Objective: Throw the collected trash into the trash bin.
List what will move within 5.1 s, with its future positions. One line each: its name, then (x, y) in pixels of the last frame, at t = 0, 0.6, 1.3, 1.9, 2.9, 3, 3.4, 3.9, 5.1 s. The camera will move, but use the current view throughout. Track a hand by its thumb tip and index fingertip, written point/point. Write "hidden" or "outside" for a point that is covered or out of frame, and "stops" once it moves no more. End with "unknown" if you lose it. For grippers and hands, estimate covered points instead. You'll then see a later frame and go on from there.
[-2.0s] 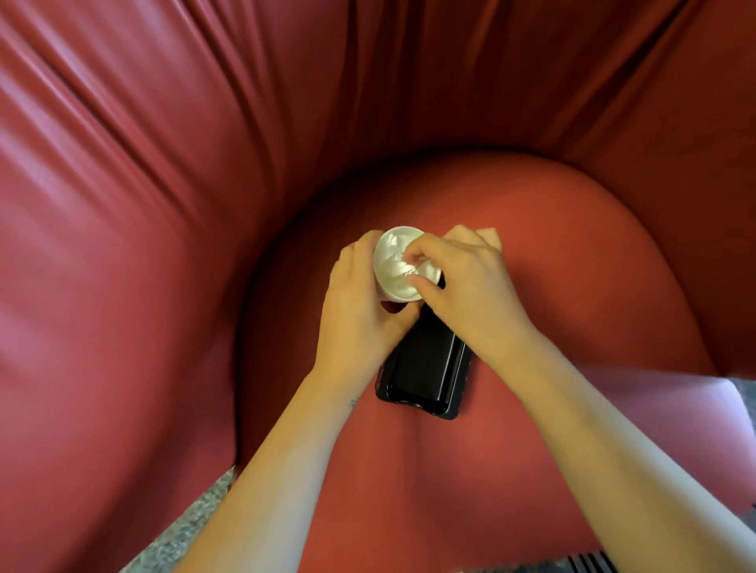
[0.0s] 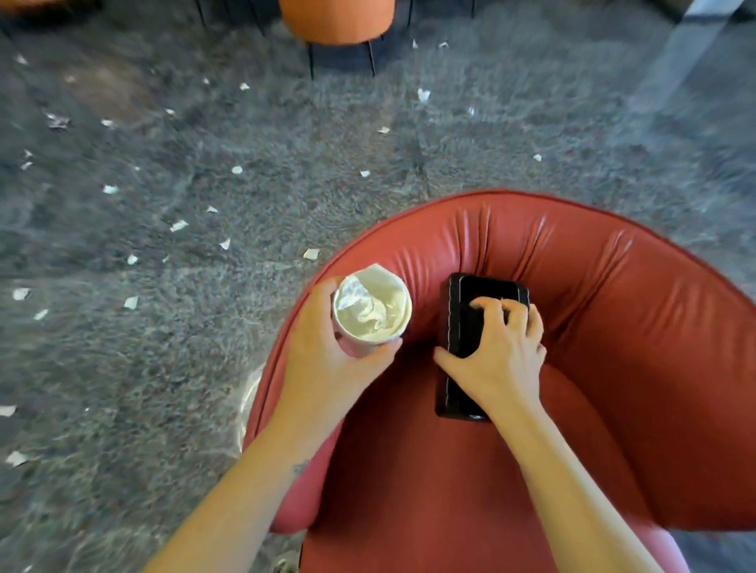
stack of white paper cups with tissue: (371, 310) (35, 280) (91, 297) outside outside outside outside outside outside
black plastic tray: (478, 343) (267, 343) (273, 352) (188, 227) outside outside outside outside outside
left hand: (399, 341)/(356, 286) (67, 324)/(25, 256) (110, 340)/(86, 278) (0, 233)/outside outside outside outside outside outside
right hand: (435, 350)/(473, 301) (239, 342)/(292, 293) (236, 368)/(301, 332) (172, 273)/(242, 215) outside outside outside outside outside

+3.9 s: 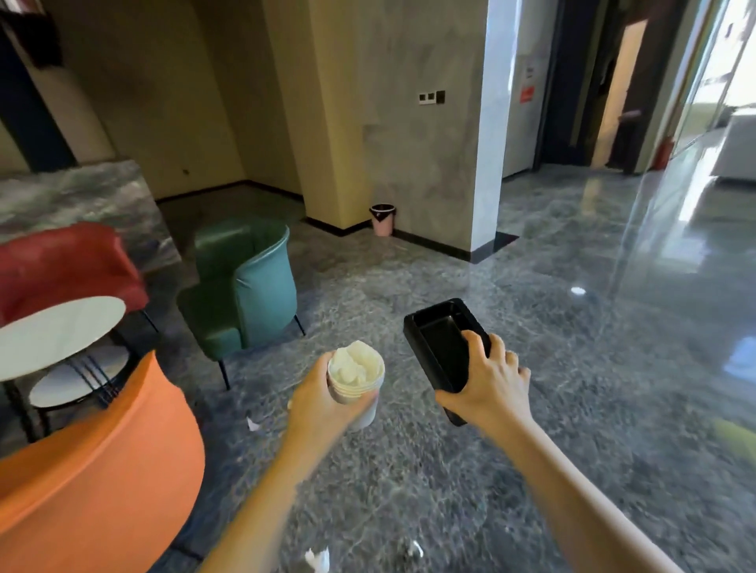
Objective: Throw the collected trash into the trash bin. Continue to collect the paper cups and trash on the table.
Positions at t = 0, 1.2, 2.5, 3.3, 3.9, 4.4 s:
stack of white paper cups with tissue: (356, 377) (361, 173) (357, 151) (376, 177) (377, 202) hidden
black plastic tray: (449, 353) (388, 169) (377, 151) (386, 181) (383, 204) hidden
left hand: (377, 389)/(345, 347) (366, 176)/(359, 169) (360, 153)/(355, 149) (377, 178)/(376, 176) (377, 202)/(378, 201) (382, 183)/(384, 183)
right hand: (434, 387)/(464, 327) (382, 175)/(393, 164) (373, 154)/(381, 150) (381, 182)/(389, 181) (378, 204)/(387, 204) (384, 181)/(388, 181)

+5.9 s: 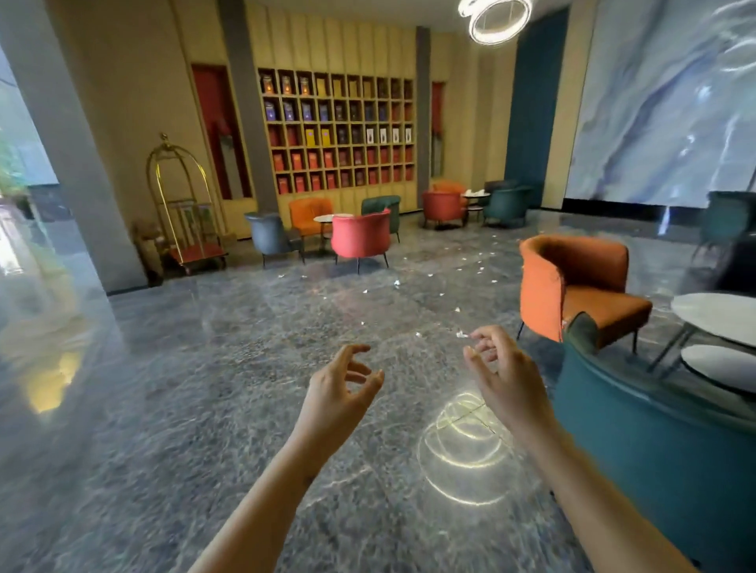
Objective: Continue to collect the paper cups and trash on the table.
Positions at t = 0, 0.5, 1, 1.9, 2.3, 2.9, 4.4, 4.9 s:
left hand: (381, 372)/(374, 348) (387, 270)/(385, 264) (421, 237)/(419, 233) (428, 210)/(426, 210) (430, 202)/(428, 199) (429, 197)/(427, 193) (458, 181)/(457, 180) (465, 176)/(465, 175)
right hand: (466, 350)/(472, 338) (433, 274)/(438, 269) (453, 239)/(457, 237) (453, 211)/(455, 211) (451, 204)/(454, 201) (449, 199)/(452, 196) (474, 181)/(475, 180) (479, 175)/(480, 175)

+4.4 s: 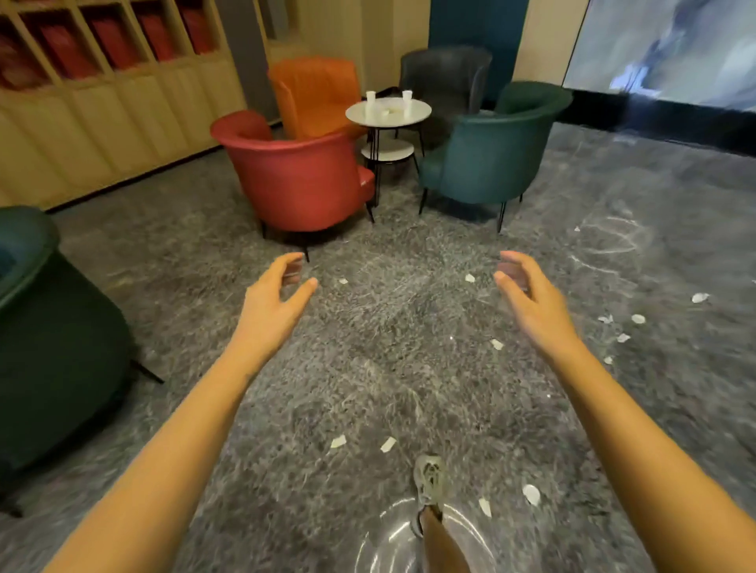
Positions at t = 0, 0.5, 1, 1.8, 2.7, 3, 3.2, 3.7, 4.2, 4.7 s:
crumpled white tissue: hidden (385, 114) (385, 114) (385, 114) (385, 114) (385, 114) (385, 114) (383, 106) (378, 104) (373, 102)
crumpled brown scrap: hidden (390, 109) (390, 109) (390, 109) (390, 109) (390, 109) (390, 109) (386, 106) (379, 101) (374, 103)
left hand: (315, 276)/(305, 251) (368, 117)/(361, 108) (372, 81)/(369, 75) (377, 58)/(373, 55) (374, 95)/(366, 89) (376, 106)/(363, 100) (375, 111)/(365, 104) (377, 111)/(370, 105) (380, 105)/(377, 99) (377, 106)/(370, 101)
right hand: (495, 271)/(495, 252) (452, 108)/(454, 102) (426, 69)/(428, 66) (410, 57)/(411, 56) (384, 96)/(386, 92) (383, 111)/(386, 101) (384, 115)/(386, 108) (385, 107)/(384, 107) (378, 103)/(373, 103) (386, 98)/(385, 97)

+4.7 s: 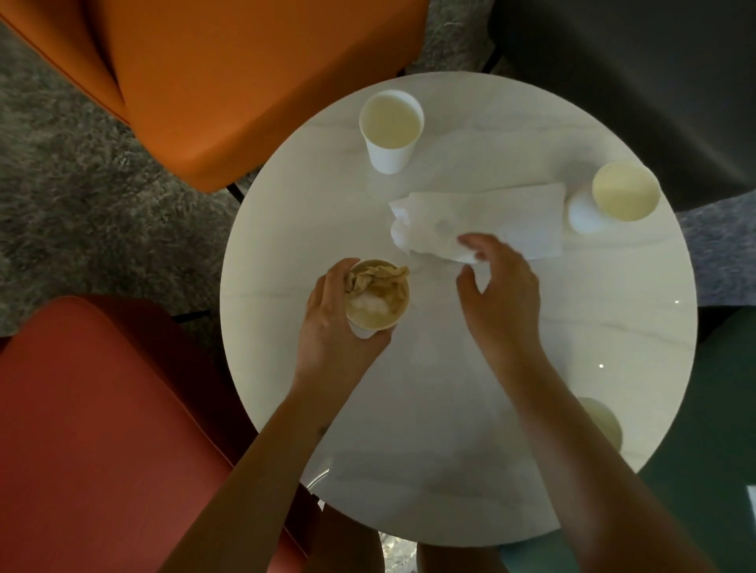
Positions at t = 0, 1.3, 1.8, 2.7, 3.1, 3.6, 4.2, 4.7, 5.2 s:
white paper cup: (377, 298) (391, 303) (408, 291) (315, 167) (355, 136) (436, 199) (493, 185) (539, 220) (558, 272)
white paper cup: (391, 130) (391, 130) (391, 130) (391, 130) (401, 154) (438, 222) (492, 215) hidden hidden
white paper cup: (615, 197) (615, 197) (615, 197) (615, 197) (615, 197) (615, 197) (600, 196) (570, 254) (591, 308)
white paper napkin: (477, 222) (406, 278) (408, 280) (310, 141) (351, 97) (447, 176) (524, 158) (578, 199) (603, 264)
left hand: (394, 324)/(357, 264) (400, 312)/(382, 265) (404, 306)/(394, 266) (355, 182)/(286, 127) (395, 141)/(323, 84) (472, 216)/(428, 152) (550, 209)/(505, 133) (624, 261)/(565, 168) (603, 320)/(604, 243)
right hand: (465, 265)/(463, 231) (380, 299)/(386, 331) (391, 300)/(370, 298) (379, 169)/(436, 115) (362, 164)/(398, 124) (426, 227)/(476, 181) (566, 190)/(633, 194) (517, 250)/(582, 234) (546, 286)/(607, 257)

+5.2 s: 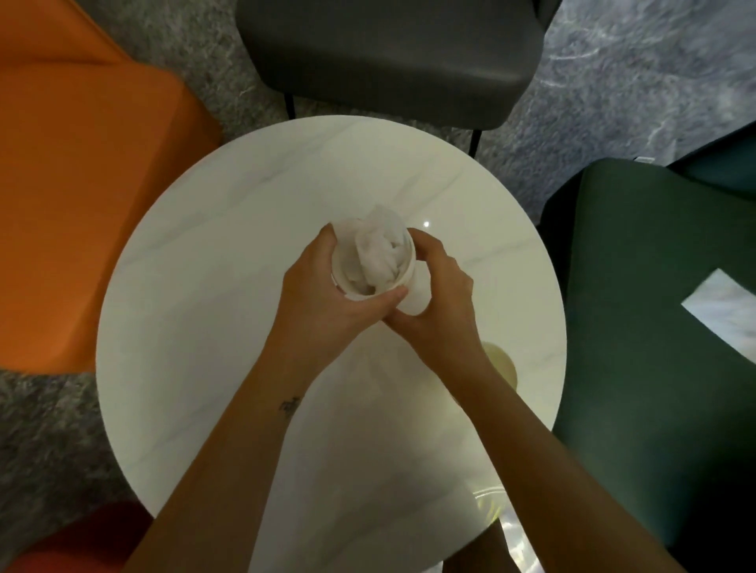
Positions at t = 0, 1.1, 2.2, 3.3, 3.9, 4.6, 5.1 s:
white paper cup: (373, 262) (478, 299) hidden (464, 281) stops
white paper cup: (499, 369) (478, 336) hidden (453, 288) (453, 288) hidden hidden
white paper napkin: (373, 246) (491, 281) hidden hidden (538, 253) hidden hidden
white napkin with small logo: (724, 312) (724, 312) (724, 312) outside outside outside (508, 276)
left hand: (407, 287)/(369, 226) (519, 341)/(490, 258) (671, 238)/(678, 159) (720, 330)/(722, 307) outside/(749, 254) (562, 263)/(556, 252) (446, 275)/(442, 256)
right hand: (353, 288)/(389, 232) (438, 324)/(465, 284) (585, 309)/(626, 257) (723, 317)/(735, 314) (736, 295)/(746, 291) (620, 258)/(636, 242) (475, 291)/(471, 270)

